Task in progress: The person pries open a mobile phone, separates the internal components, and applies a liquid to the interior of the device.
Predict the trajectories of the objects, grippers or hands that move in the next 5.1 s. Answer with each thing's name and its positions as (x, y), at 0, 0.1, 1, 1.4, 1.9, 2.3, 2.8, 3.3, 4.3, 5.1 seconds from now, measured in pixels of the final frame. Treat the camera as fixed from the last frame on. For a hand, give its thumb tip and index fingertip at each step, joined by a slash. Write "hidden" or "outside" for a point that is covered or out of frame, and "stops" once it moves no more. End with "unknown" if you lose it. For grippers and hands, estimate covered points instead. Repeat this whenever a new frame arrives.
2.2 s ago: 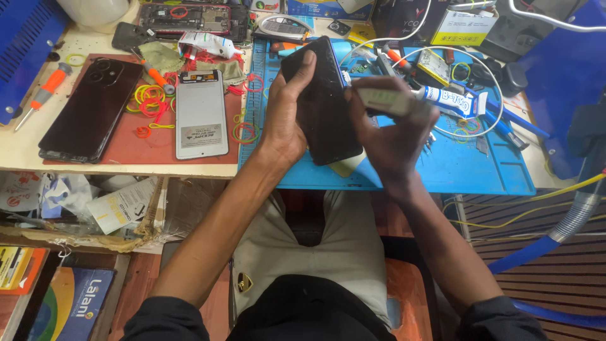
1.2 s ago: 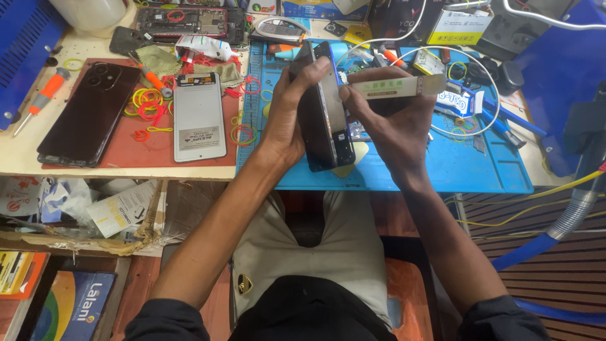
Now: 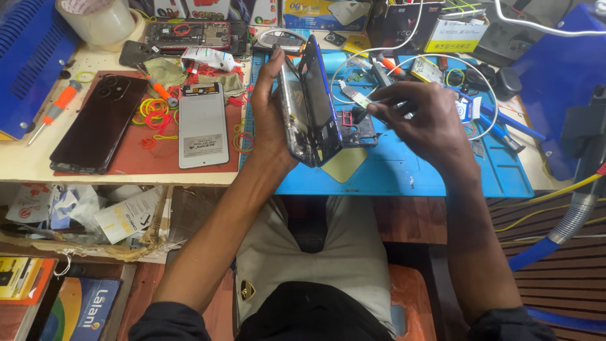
phone body with battery and circuit board: (296, 112) (294, 112) (288, 117) (294, 115) (296, 121) (299, 121) (290, 117) (300, 119) (339, 142) (330, 138)
black phone back housing: (322, 99) (323, 100) (332, 113) (340, 113) (349, 113) (354, 109) (367, 109) (370, 149) stops
small red-printed sticker: hidden hidden (291, 101) (296, 100) (300, 104) (302, 102) (291, 99) (299, 102) (327, 154) (321, 150)
left hand: (275, 53)/(308, 58) (271, 54)/(310, 54) (258, 67)/(284, 55) (262, 70)/(281, 54) (261, 70)/(284, 56) (278, 79)/(309, 51) (264, 86)/(290, 45) (270, 85)/(290, 49) (339, 135)/(360, 103) (316, 115)/(343, 76)
right hand: (371, 108)/(376, 98) (364, 104)/(349, 103) (354, 114)/(352, 101) (362, 115)/(363, 99) (369, 116)/(361, 99) (374, 113)/(367, 95) (387, 107)/(383, 91) (372, 96)/(369, 85) (362, 89)/(346, 83) (364, 79)/(357, 83)

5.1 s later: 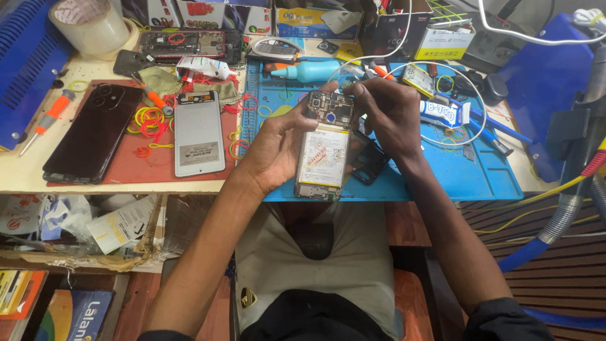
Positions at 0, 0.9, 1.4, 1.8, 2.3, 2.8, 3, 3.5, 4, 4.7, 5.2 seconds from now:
phone body with battery and circuit board: (325, 146) (328, 145) (322, 134) (323, 133) (324, 133) (324, 133) (322, 133) (324, 132) (324, 131) stops
small red-printed sticker: (316, 157) (319, 156) (317, 146) stops
left hand: (311, 124)/(336, 85) (316, 112)/(341, 84) (315, 143)/(318, 71) (317, 144)/(319, 69) (319, 144)/(321, 70) (319, 144)/(320, 68) (317, 145)/(319, 68) (321, 142)/(321, 68) (320, 143)/(318, 68) stops
right hand: (356, 88)/(350, 91) (358, 90)/(351, 93) (342, 121)/(342, 109) (344, 123)/(343, 107) (345, 123)/(353, 101) (350, 113)/(348, 104) (348, 115)/(348, 107) (345, 114)/(349, 109) (345, 110)/(349, 102) (345, 107)/(351, 104) (345, 106)/(346, 107)

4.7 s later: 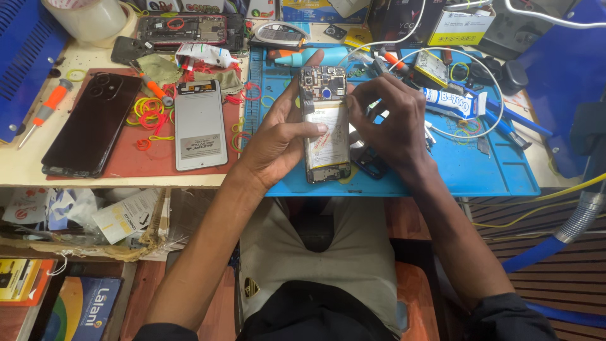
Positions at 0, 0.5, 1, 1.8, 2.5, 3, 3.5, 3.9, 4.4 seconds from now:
left hand: (321, 135)/(320, 55) (322, 134)/(318, 54) (323, 136)/(319, 52) (322, 138)/(322, 57) (312, 137)/(311, 54) (313, 134)/(314, 54) (315, 111)/(317, 53) stops
right hand: (351, 99)/(357, 96) (351, 97)/(352, 98) (351, 98)/(354, 93) (350, 96)/(352, 100) (333, 129)/(325, 123) (331, 126)/(328, 116) (333, 132)/(331, 118) (333, 126)/(332, 119) (328, 147)/(332, 137)

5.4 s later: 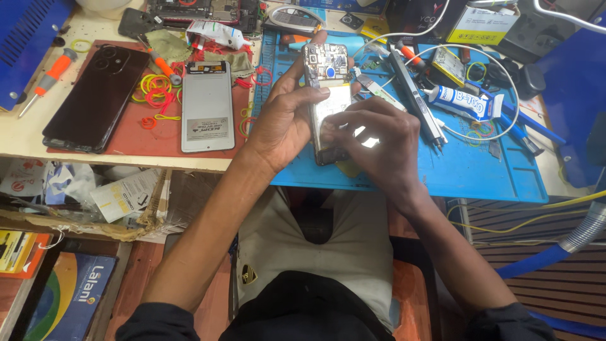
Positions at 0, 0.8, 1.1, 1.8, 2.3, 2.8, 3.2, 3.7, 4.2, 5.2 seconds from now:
phone body with battery and circuit board: (329, 104) (325, 100) (326, 105) (328, 109) (338, 108) (339, 110) (338, 114) (341, 116) (341, 117) (346, 115)
strip of black tape: hidden hidden hidden (307, 83) (319, 76) (320, 84) (319, 88) (323, 88) (325, 90) (330, 90)
left hand: (324, 95)/(323, 30) (313, 85)/(316, 31) (312, 77)/(321, 34) (304, 60)/(328, 41) (332, 95)/(346, 39) (312, 55)/(348, 49) (306, 68)/(345, 60) (316, 66)/(353, 57) (316, 67)/(356, 70) (320, 67)/(352, 55)
right hand: (330, 130)/(332, 117) (392, 85)/(389, 78) (391, 79)/(385, 77) (415, 63)/(405, 54) (373, 71)/(370, 61) (371, 75)/(369, 62) (370, 78)/(369, 65) (378, 78)/(372, 66) (381, 77)/(382, 64) (360, 101)/(362, 89)

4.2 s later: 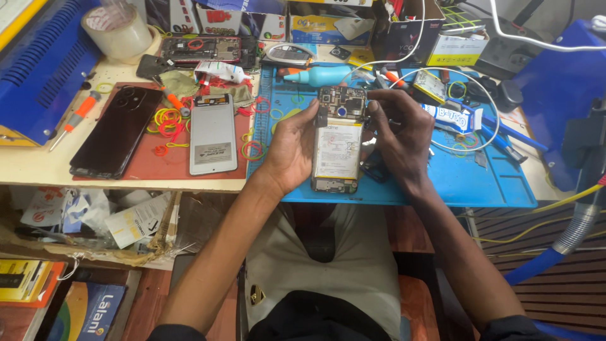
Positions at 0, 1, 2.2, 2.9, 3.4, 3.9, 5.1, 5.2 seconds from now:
left hand: (313, 98)/(349, 99) (316, 98)/(344, 87) (316, 95)/(347, 89) (315, 97)/(346, 95) (317, 97)/(345, 86) (314, 99)/(344, 87) (316, 103)/(338, 107) (317, 103)/(340, 109)
right hand: (371, 104)/(371, 93) (353, 125)/(354, 115) (372, 120)/(365, 109) (356, 122)/(356, 111) (356, 120)/(358, 111) (355, 122)/(361, 113) (338, 118)/(341, 104) (339, 115)/(344, 104)

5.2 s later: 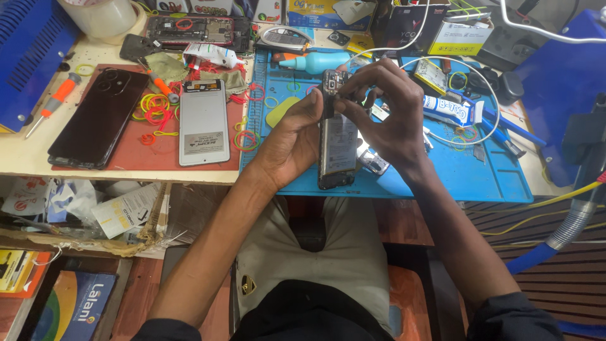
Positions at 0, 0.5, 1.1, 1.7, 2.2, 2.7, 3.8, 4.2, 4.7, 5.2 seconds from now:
phone body with battery and circuit board: (338, 130) (339, 130) (341, 130) (339, 131) (339, 131) (336, 130) (337, 140) (336, 141) (331, 140) (316, 134)
strip of black tape: (329, 106) (330, 106) (332, 111) (335, 112) (336, 110) (334, 107) (343, 103) (347, 102) (371, 82) (366, 100)
left hand: (314, 91)/(338, 98) (315, 94)/(339, 97) (317, 99)/(340, 83) (316, 105)/(338, 79) (320, 108)/(335, 103) (313, 98)/(344, 100) (340, 121)/(358, 100) (343, 134)/(355, 101) (336, 124)/(356, 107) (316, 104)/(344, 83)
right hand: (338, 105)/(344, 92) (344, 101)/(349, 87) (342, 113)/(341, 106) (343, 114)/(342, 106) (340, 118)/(342, 109) (346, 109)/(343, 100) (343, 121)/(351, 101) (351, 108)/(362, 98) (378, 81)/(379, 78) (377, 89)/(376, 95)

